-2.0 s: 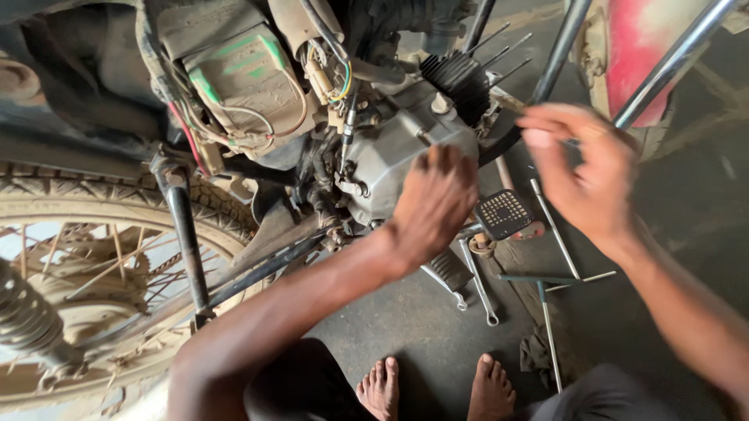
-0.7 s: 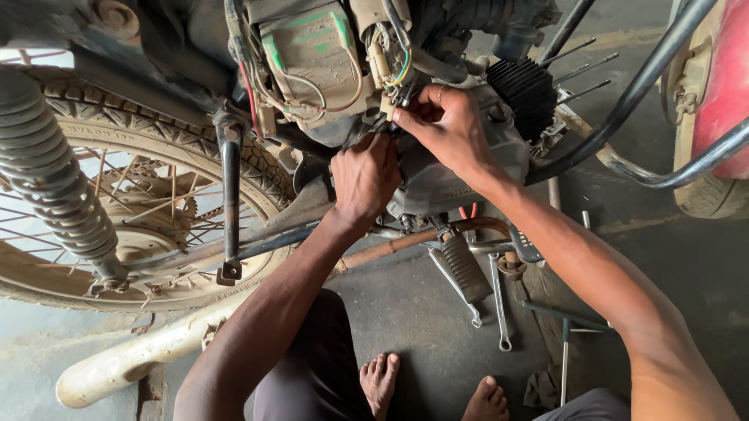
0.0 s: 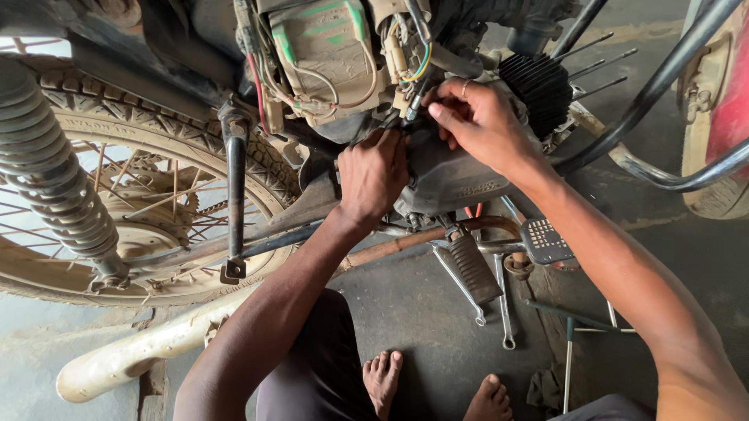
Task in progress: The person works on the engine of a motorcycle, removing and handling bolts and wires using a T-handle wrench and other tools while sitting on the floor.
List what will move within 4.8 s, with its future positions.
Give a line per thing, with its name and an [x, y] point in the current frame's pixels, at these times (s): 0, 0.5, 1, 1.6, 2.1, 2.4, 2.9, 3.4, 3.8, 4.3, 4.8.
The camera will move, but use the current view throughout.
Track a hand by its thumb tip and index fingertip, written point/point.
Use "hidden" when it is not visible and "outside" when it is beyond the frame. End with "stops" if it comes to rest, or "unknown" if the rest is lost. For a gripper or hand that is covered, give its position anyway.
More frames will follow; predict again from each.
clutch cable with metal adjuster: [413, 108] [414, 109] [411, 111] [417, 107] [423, 106] [423, 113] [418, 97] [423, 105] [423, 99] stops
left hand: [403, 138]/[395, 147] [406, 139]/[395, 148] [404, 142]/[397, 148] [405, 145]/[397, 149] [406, 158]/[387, 161] [403, 167]/[384, 184] [394, 162]/[397, 184] [385, 159]/[399, 166] [389, 155]/[397, 158] [402, 158]/[411, 172] [390, 159]/[394, 156]
right hand: [426, 114]/[428, 111] [424, 117]/[429, 112] [420, 118]/[426, 113] [408, 124]/[421, 120] [423, 100]/[426, 101] [422, 104]/[427, 106] [411, 134]/[410, 117] [405, 146]/[399, 134] [399, 146]/[400, 139] [401, 139]/[400, 131] [401, 140]/[395, 135]

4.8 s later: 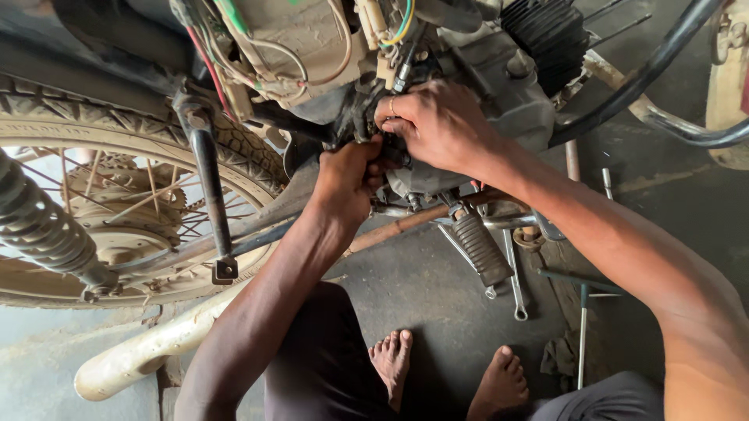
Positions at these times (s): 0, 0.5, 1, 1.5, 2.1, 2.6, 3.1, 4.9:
oil dipstick cap: [520, 64] [520, 64] [520, 64] [520, 64] [520, 64] [520, 64] hidden outside
clutch cable with metal adjuster: [403, 77] [401, 84] [398, 82] [398, 82] [403, 77] [391, 90] [377, 93] [377, 93]
left hand: [378, 144]/[382, 141] [382, 144]/[391, 156] [378, 145]/[380, 131] [372, 141]/[376, 133] [393, 139]/[378, 129] [383, 124]/[379, 132] [394, 124]/[387, 117] [528, 189]/[547, 136]
right hand: [386, 124]/[379, 119] [389, 123]/[380, 117] [395, 124]/[378, 115] [399, 127]/[377, 114] [408, 113]/[391, 102] [404, 83]/[401, 81] [508, 51]/[500, 53] outside

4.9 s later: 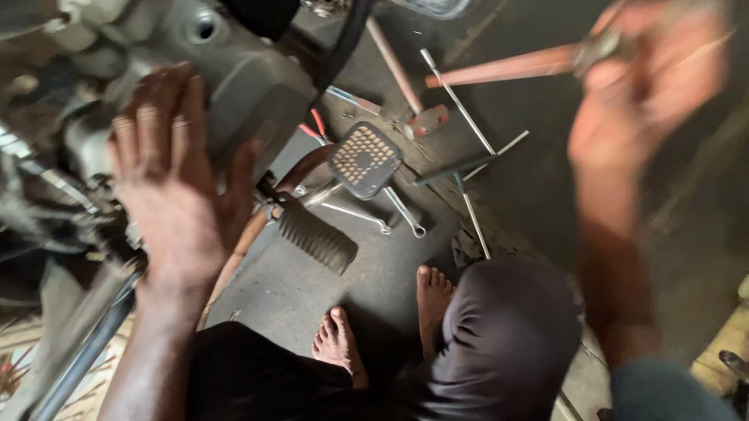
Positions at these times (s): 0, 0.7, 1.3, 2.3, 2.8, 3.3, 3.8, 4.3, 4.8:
teal T-handle wrench: [466, 199] [466, 199] [452, 210] [408, 280] [551, 292] [514, 204] [506, 210] [479, 223] [482, 217]
oil dipstick cap: [550, 61] [440, 206] [443, 194] stops
left hand: [253, 146]/[194, 85] [243, 196]/[203, 154] [233, 168]/[187, 127] [147, 182]/[103, 174] [393, 129]/[412, 121] [392, 75]/[417, 62] [383, 75]/[412, 79] [427, 90]/[446, 80] [436, 82]/[459, 77]
right hand: [616, 66]/[628, 36] [422, 223]/[438, 217] [450, 193]/[444, 183] [539, 182]/[549, 162] [604, 172]/[620, 157] [540, 171]/[527, 148] [542, 173]/[510, 163] [500, 196]/[496, 159] [513, 204]/[511, 154]

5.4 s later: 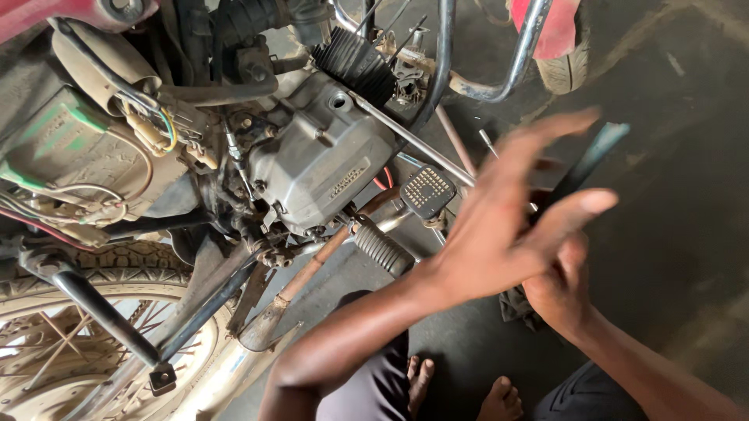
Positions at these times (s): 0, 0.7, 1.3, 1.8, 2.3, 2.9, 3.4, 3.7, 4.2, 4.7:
teal T-handle wrench: [474, 182] [474, 185] [497, 181] [489, 185] [486, 189] [484, 179] [485, 186] [484, 185] [530, 190] [525, 186]
left hand: [590, 201]/[560, 142] [445, 163]/[467, 188] [465, 146]/[482, 146] [443, 128]/[465, 131] [444, 128]/[462, 130] [421, 126]/[441, 124] [436, 126]/[447, 134] [432, 127]/[445, 138] [466, 130]/[471, 132] [482, 150]/[476, 131]
right hand: [521, 239]/[513, 215] [491, 207]/[470, 208] [556, 267]/[535, 240] [521, 270]/[502, 251] [576, 262]/[588, 218] [516, 349]/[502, 321] [578, 207]/[567, 171] [618, 223]/[610, 205] [660, 167]/[650, 171] [612, 199]/[597, 164]

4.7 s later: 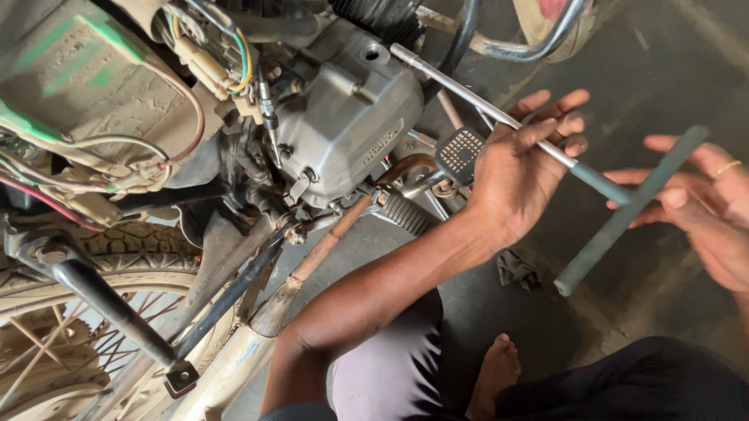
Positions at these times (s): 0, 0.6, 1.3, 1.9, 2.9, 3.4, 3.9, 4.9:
teal T-handle wrench: [576, 167] [543, 219] [543, 215] [537, 216] [570, 215] [563, 228] [576, 233] [555, 237]
left hand: [544, 123]/[537, 101] [510, 159]/[506, 161] [503, 144]/[505, 147] [500, 158]/[493, 140] [503, 125]/[512, 126] [503, 122]/[526, 131] [498, 116]/[524, 118] [480, 119]/[500, 123]
right hand: [666, 190]/[651, 152] [638, 221]/[652, 189] [657, 219]/[644, 214] [627, 234]/[634, 204] [628, 277]/[629, 265] [690, 265]/[683, 232] [596, 332]/[602, 307] [603, 310]/[610, 253]

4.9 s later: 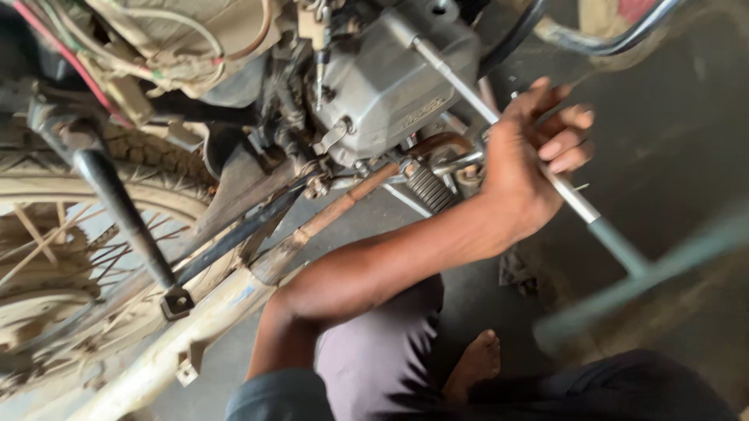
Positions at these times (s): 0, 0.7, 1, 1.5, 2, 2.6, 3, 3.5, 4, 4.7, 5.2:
teal T-handle wrench: [593, 222] [601, 219] [629, 223] [650, 187] [646, 170] [642, 189] [666, 233] [527, 283] [509, 286] [554, 298] [554, 298]
left hand: [539, 89]/[558, 97] [540, 99]/[593, 99] [587, 71]/[646, 99] [565, 50]/[619, 82] [617, 67]/[636, 85] [605, 72]/[660, 87] [677, 200]/[643, 216] [611, 196]/[592, 192] [455, 76]/[450, 45] [429, 48]/[426, 28] [437, 68]/[424, 51]
right hand: [619, 302]/[629, 250] [611, 312]/[644, 226] [641, 285]/[657, 246] [681, 237]/[677, 213] [672, 213]/[679, 181] [722, 229]/outside outside [571, 274]/[564, 269] [548, 289]/[544, 286] [530, 85]/[534, 87] [471, 21]/[466, 10]

